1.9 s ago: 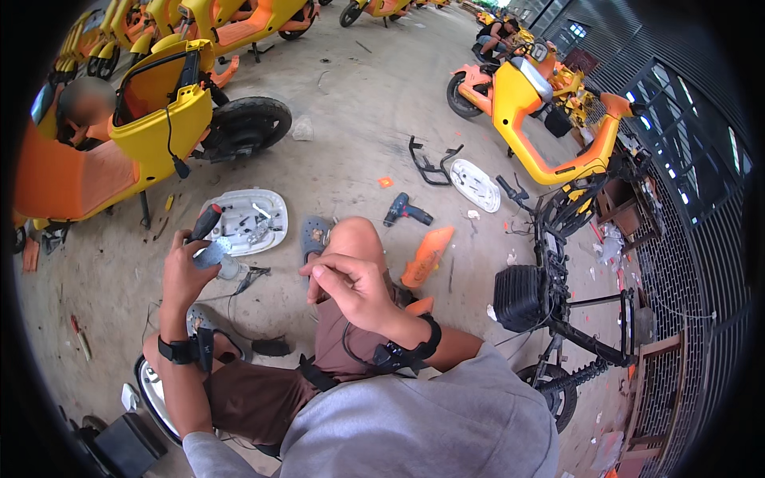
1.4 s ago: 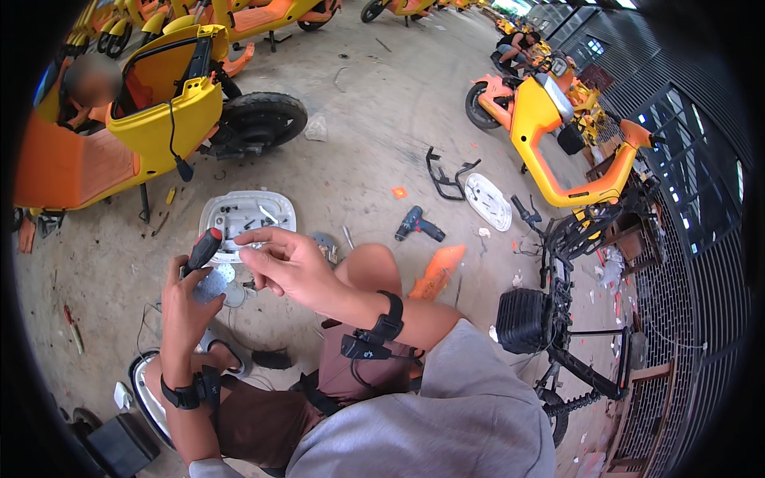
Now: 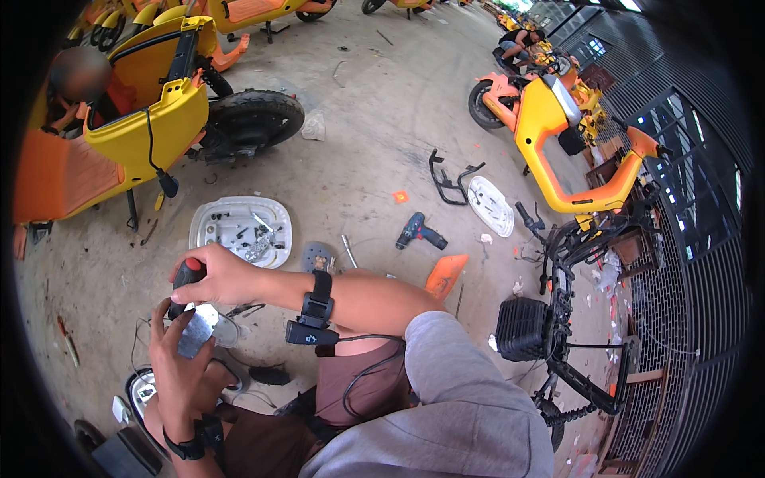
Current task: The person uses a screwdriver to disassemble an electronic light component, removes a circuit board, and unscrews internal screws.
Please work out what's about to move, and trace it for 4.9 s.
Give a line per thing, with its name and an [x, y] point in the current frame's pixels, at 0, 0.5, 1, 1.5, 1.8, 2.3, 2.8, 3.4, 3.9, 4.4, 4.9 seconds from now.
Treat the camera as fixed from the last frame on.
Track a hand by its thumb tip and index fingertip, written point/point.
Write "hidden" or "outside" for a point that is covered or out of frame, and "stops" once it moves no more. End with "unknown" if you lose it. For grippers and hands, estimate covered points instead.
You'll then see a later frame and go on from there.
black and red screwdriver: [185, 284] [241, 253] [242, 259] [247, 246] [239, 235] [247, 233] [243, 240] [241, 235] [203, 216] hidden hidden
light blue circuit board: [197, 330] [188, 340] [184, 335] [170, 326] [174, 342] [166, 338] [169, 348] [166, 345] [147, 348] [192, 328] [181, 325]
white oval light housing: [224, 331] [207, 347] [205, 351] [200, 342] [204, 332] [194, 338] [197, 343] [193, 341] [169, 342] [232, 361] [217, 356]
left hand: [203, 346]/[187, 316] [198, 355]/[178, 332] [194, 349]/[171, 325] [169, 338]/[178, 323] [153, 331]/[182, 325] [149, 337]/[177, 330] [157, 355]/[175, 326] [148, 339]/[175, 323] [132, 343]/[154, 329] [192, 347]/[215, 335] [182, 345]/[204, 331]
right hand: [178, 299]/[177, 285] [250, 187]/[238, 194] [256, 193]/[243, 197] [281, 185]/[256, 199] [281, 182]/[250, 195] [293, 175]/[256, 190] [258, 196]/[244, 221] [263, 198]/[243, 216] [247, 184]/[229, 214] [515, 359]/[524, 375] [523, 359]/[513, 418]

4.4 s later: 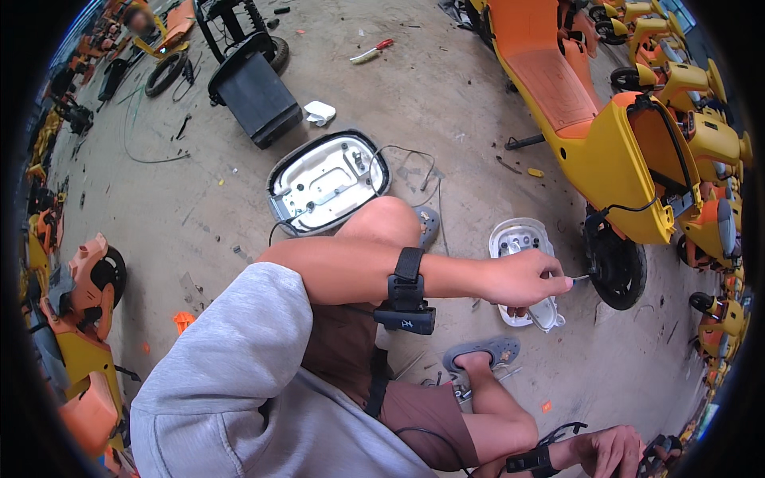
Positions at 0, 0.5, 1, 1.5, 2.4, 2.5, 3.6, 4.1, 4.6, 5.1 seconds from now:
black and red screwdriver: hidden hidden hidden hidden [626, 330] [624, 332] [610, 319] [615, 308] [604, 307] [609, 303]
light blue circuit board: [576, 280] [586, 273] [584, 272] [581, 279] [558, 242] [558, 241] [565, 243] [569, 247] [567, 252] [566, 243]
white oval light housing: [544, 313] [559, 305] [559, 305] [555, 311] [561, 272] [563, 269] [584, 266] [593, 252] [590, 256] [591, 249]
left hand: [570, 283]/[555, 293] [581, 279]/[567, 287] [582, 279]/[567, 283] [578, 287]/[563, 288] [562, 247]/[555, 241] [565, 241]/[557, 242] [570, 234]/[572, 245] [565, 259]/[574, 238] [564, 260]/[574, 240] [561, 252]/[574, 234]

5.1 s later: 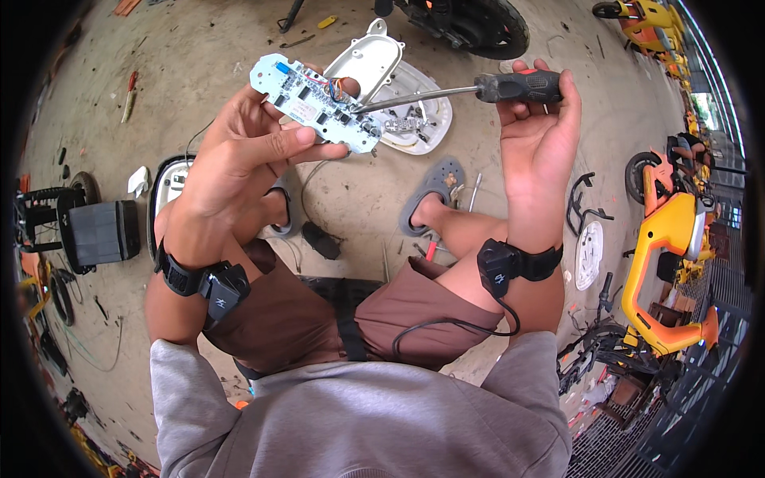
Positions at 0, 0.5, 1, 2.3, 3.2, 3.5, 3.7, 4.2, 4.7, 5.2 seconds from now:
black and red screwdriver: [490, 88] [528, 109] [533, 143] [473, 148] [427, 125] [406, 133] [439, 171] [432, 174] [439, 186] [457, 174]
light blue circuit board: [316, 104] [320, 105] [322, 104] [333, 104] [339, 124] [354, 134] [347, 143] [348, 118] [366, 102] [367, 155]
white oval light housing: [362, 68] [362, 73] [366, 73] [379, 74] [385, 87] [382, 105] [380, 117] [375, 146] [322, 77] [329, 122]
left hand: [313, 124]/[323, 77] [317, 127]/[327, 79] [322, 126]/[330, 79] [337, 128]/[343, 66] [329, 157]/[346, 88] [335, 175]/[348, 109] [331, 177]/[353, 111] [331, 147]/[330, 72] [320, 115]/[292, 47] [310, 106]/[310, 78]
right hand: [571, 78]/[540, 64] [616, 109]/[587, 81] [650, 173]/[625, 109] [488, 92]/[467, 67] [388, 137]/[377, 63] [379, 140]/[366, 91] [409, 100]/[397, 91] [411, 106]/[400, 98] [450, 107]/[424, 86] [425, 130]/[417, 99]

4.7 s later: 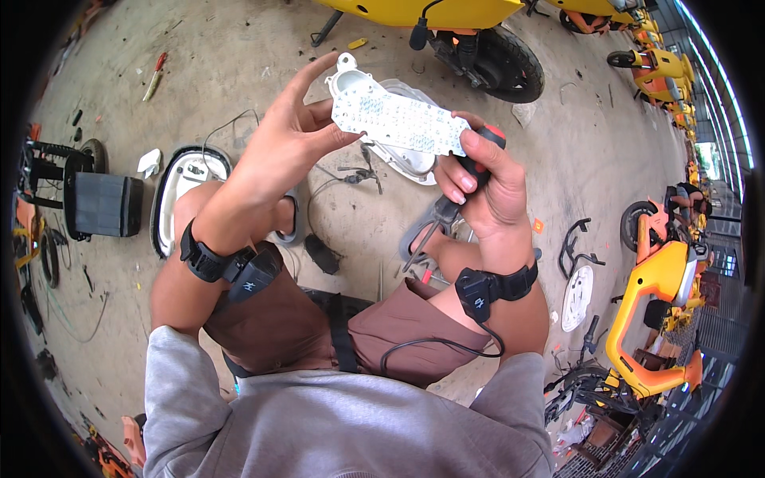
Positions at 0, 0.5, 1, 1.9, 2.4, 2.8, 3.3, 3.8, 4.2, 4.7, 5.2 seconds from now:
black and red screwdriver: [452, 203] [469, 194] [453, 198] [441, 190] [449, 171] [457, 167] [472, 183] [501, 204] [482, 178] [465, 149] [458, 150]
light blue circuit board: [399, 122] [393, 168] [381, 214] [377, 205] [370, 187] [382, 173] [419, 126] [479, 138] [450, 118] [429, 104] [429, 106]
white oval light housing: [362, 93] [364, 134] [362, 171] [373, 207] [370, 189] [382, 173] [419, 126] [479, 138] [450, 118] [429, 104] [429, 106]
left hand: [358, 126]/[338, 61] [352, 117]/[350, 92] [373, 144]/[374, 122] [367, 199]/[396, 149] [362, 179]/[386, 129] [373, 172]/[395, 117] [391, 122]/[379, 110] [484, 138]/[461, 133] [448, 124]/[433, 112] [425, 119]/[420, 100] [424, 116]/[416, 102]
right hand: [470, 136]/[449, 116] [447, 153]/[441, 127] [416, 191]/[412, 167] [403, 183]/[406, 155] [408, 160]/[425, 124] [414, 158]/[422, 119] [466, 124]/[471, 98] [521, 133]/[522, 104] [484, 117]/[491, 104] [466, 100]/[478, 95] [465, 99]/[479, 92]

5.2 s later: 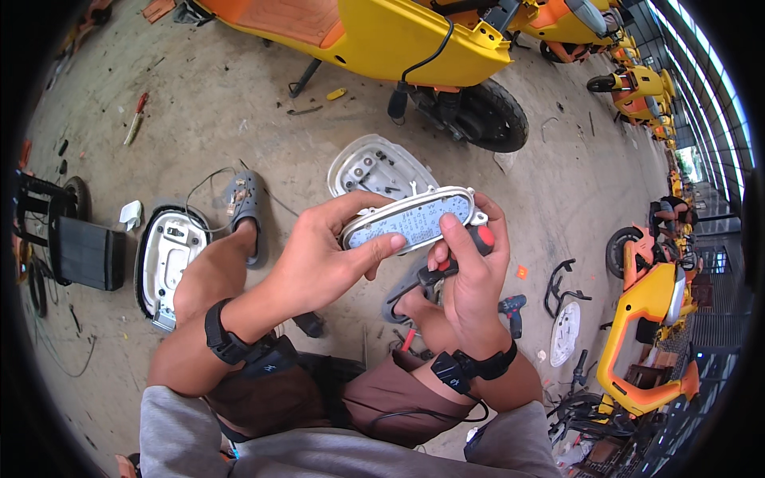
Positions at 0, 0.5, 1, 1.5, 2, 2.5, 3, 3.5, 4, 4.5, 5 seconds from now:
black and red screwdriver: [439, 270] [425, 273] [435, 280] [424, 260] [415, 260] [431, 266] [451, 279] [444, 283] stops
light blue circuit board: [409, 222] [394, 223] [411, 226] [397, 209] [391, 206] [401, 212] [411, 231] [407, 240] [405, 240] [395, 233] [391, 228]
white oval light housing: [409, 222] [394, 223] [411, 226] [397, 211] [391, 207] [401, 212] [411, 231] [407, 240] [405, 240] [394, 236] [390, 231]
left hand: [402, 242]/[394, 216] [391, 242]/[382, 213] [405, 243]/[396, 212] [403, 215]/[386, 196] [388, 209]/[380, 193] [391, 225]/[390, 200] [400, 246]/[395, 216] [404, 256]/[396, 239] [411, 243]/[403, 222] [403, 230]/[400, 210] [399, 228]/[389, 210]
right hand: [449, 216]/[465, 194] [433, 217]/[448, 196] [445, 219]/[459, 197] [436, 202]/[443, 187] [432, 197]/[437, 181] [443, 205]/[454, 180] [453, 226]/[468, 195] [447, 228]/[462, 198] [439, 230]/[455, 194] [464, 223]/[455, 187] [447, 225]/[444, 192]

